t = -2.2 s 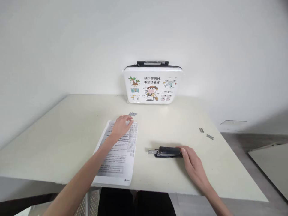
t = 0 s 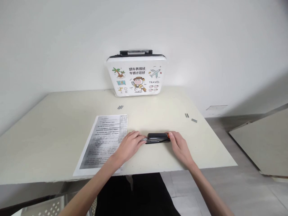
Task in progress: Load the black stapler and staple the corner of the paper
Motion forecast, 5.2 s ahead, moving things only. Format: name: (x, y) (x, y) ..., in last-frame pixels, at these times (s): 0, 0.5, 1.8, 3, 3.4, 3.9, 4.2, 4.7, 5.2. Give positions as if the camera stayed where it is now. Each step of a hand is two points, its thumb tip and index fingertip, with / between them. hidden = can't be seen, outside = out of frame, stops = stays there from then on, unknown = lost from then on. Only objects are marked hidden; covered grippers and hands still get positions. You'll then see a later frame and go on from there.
black stapler: (158, 138) (157, 139) (158, 143) (157, 143) (156, 144) (155, 146) (157, 147) (154, 148) (150, 149)
printed paper sheets: (104, 143) (104, 143) (104, 143) (104, 143) (105, 142) (111, 150) (119, 151) (118, 154) (123, 153)
left hand: (146, 141)/(147, 139) (141, 143)/(143, 141) (151, 152)/(148, 146) (148, 149)/(147, 142) (117, 169)/(118, 150) (125, 172)/(134, 159) (132, 174)/(144, 162) (141, 161)/(141, 143) (151, 160)/(148, 138)
right hand: (171, 134)/(164, 135) (168, 136)/(164, 134) (162, 144)/(162, 140) (162, 145)/(162, 140) (161, 146)/(162, 141) (161, 149)/(162, 144) (161, 150)/(162, 144) (158, 140)/(155, 138) (146, 139)/(144, 140)

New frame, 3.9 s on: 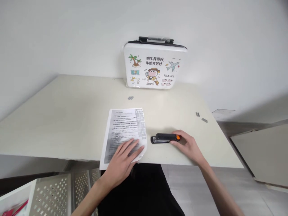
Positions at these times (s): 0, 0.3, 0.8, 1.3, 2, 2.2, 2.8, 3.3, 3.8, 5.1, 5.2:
black stapler: (165, 138) (167, 139) (165, 139) (161, 140) (160, 139) (160, 140) (159, 140) (158, 140) (157, 140) stops
printed paper sheets: (125, 136) (133, 137) (134, 139) (137, 139) (139, 138) (139, 138) (139, 138) (139, 137) (139, 138) (138, 138) (136, 139)
left hand: (134, 158)/(144, 147) (140, 161)/(153, 151) (151, 150)/(151, 133) (160, 150)/(158, 129) (162, 148)/(158, 127) (162, 148)/(158, 127) unknown
right hand: (171, 141)/(172, 137) (171, 142)/(172, 137) (170, 132)/(166, 130) (159, 129)/(155, 131) (159, 130)/(153, 127) (158, 130)/(153, 127) (157, 131)/(153, 126) (156, 131)/(151, 126) (153, 132)/(150, 125) (154, 134)/(148, 128) (157, 138)/(150, 132)

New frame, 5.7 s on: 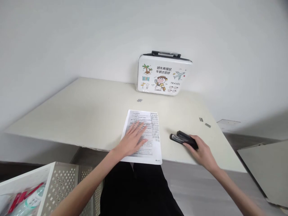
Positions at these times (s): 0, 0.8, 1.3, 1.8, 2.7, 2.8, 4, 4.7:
black stapler: (184, 139) (198, 134) (199, 132) (191, 130) (152, 113) stops
printed paper sheets: (142, 135) (168, 125) (188, 119) (187, 122) stops
left hand: (147, 141)/(147, 126) (158, 138)/(158, 121) (182, 130)/(176, 116) (163, 121)/(165, 115) (138, 107)/(140, 109) (137, 106)/(139, 108) (132, 104)/(141, 109) (138, 110)/(143, 109)
right hand: (185, 143)/(187, 138) (199, 139)/(199, 136) (200, 138)/(201, 134) (193, 134)/(193, 131) (163, 111)/(159, 112) (162, 112)/(158, 112) (160, 117)/(156, 115) (156, 118)/(152, 118)

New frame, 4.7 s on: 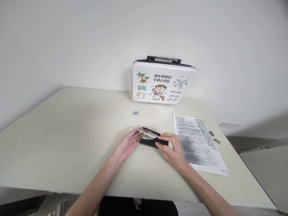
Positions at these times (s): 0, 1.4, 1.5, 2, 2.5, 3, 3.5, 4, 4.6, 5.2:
black stapler: (153, 138) (143, 123) (138, 121) (132, 117) stops
strip of staples: hidden (138, 136) (137, 135) (135, 135) (152, 150) (227, 147) (230, 154) stops
left hand: (136, 129)/(143, 129) (137, 131)/(141, 131) (138, 133)/(141, 131) (135, 130)/(140, 133) (146, 143)/(147, 150) (137, 158)/(136, 159) (138, 158)/(136, 157) (135, 158)/(135, 157) (136, 160)/(135, 159) (136, 160)/(135, 159)
right hand: (160, 143)/(156, 146) (144, 125)/(149, 122) (138, 123)/(143, 121) (142, 119)/(143, 117) (152, 148)/(150, 146) (228, 146)/(225, 145) (230, 154)/(228, 149) (217, 158)/(218, 149) (216, 160)/(217, 148) (217, 162)/(217, 150)

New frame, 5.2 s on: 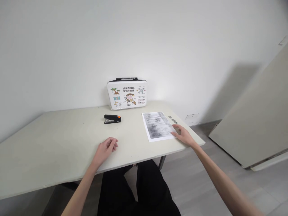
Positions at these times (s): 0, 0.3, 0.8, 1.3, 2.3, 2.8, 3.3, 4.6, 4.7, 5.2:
printed paper sheets: (158, 125) (157, 127) (157, 127) (156, 127) (124, 149) (107, 154) (106, 152) (109, 151) (109, 151) (108, 149)
left hand: (116, 140)/(117, 144) (116, 140)/(117, 144) (117, 139)/(117, 143) (116, 139)/(117, 143) (114, 139)/(114, 139) (104, 144)/(105, 136) (105, 141)/(105, 134) stops
right hand: (172, 132)/(172, 126) (172, 132)/(172, 126) (173, 132)/(172, 127) (172, 132)/(170, 126) (140, 155)/(137, 145) (121, 163)/(122, 153) (124, 160)/(122, 152) (120, 151)/(123, 150) (119, 142)/(120, 137) (117, 124)/(116, 120)

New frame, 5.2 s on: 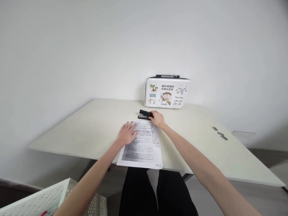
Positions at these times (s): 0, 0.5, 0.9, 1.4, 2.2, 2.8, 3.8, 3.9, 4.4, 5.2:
black stapler: (146, 115) (173, 123) (189, 138) (190, 138) stops
strip of staples: hidden (148, 112) (148, 112) (148, 112) (148, 112) (148, 112) (154, 114) (156, 113) (170, 127) (172, 135)
left hand: (137, 131)/(136, 124) (137, 130)/(135, 123) (137, 128)/(135, 122) (159, 131)/(159, 130) (176, 138)/(172, 136) (152, 114)/(150, 111) (155, 114)/(155, 116) (157, 113)/(157, 115) (171, 129)/(171, 129) (177, 137)/(175, 136)
right hand: (150, 117)/(150, 113) (178, 126)/(177, 122) (196, 141)/(192, 135) (202, 134)/(194, 135) (203, 133)/(194, 136) (203, 133)/(194, 136) (203, 133)/(194, 135) (203, 133)/(194, 135) (204, 134)/(196, 139) (204, 134)/(196, 138)

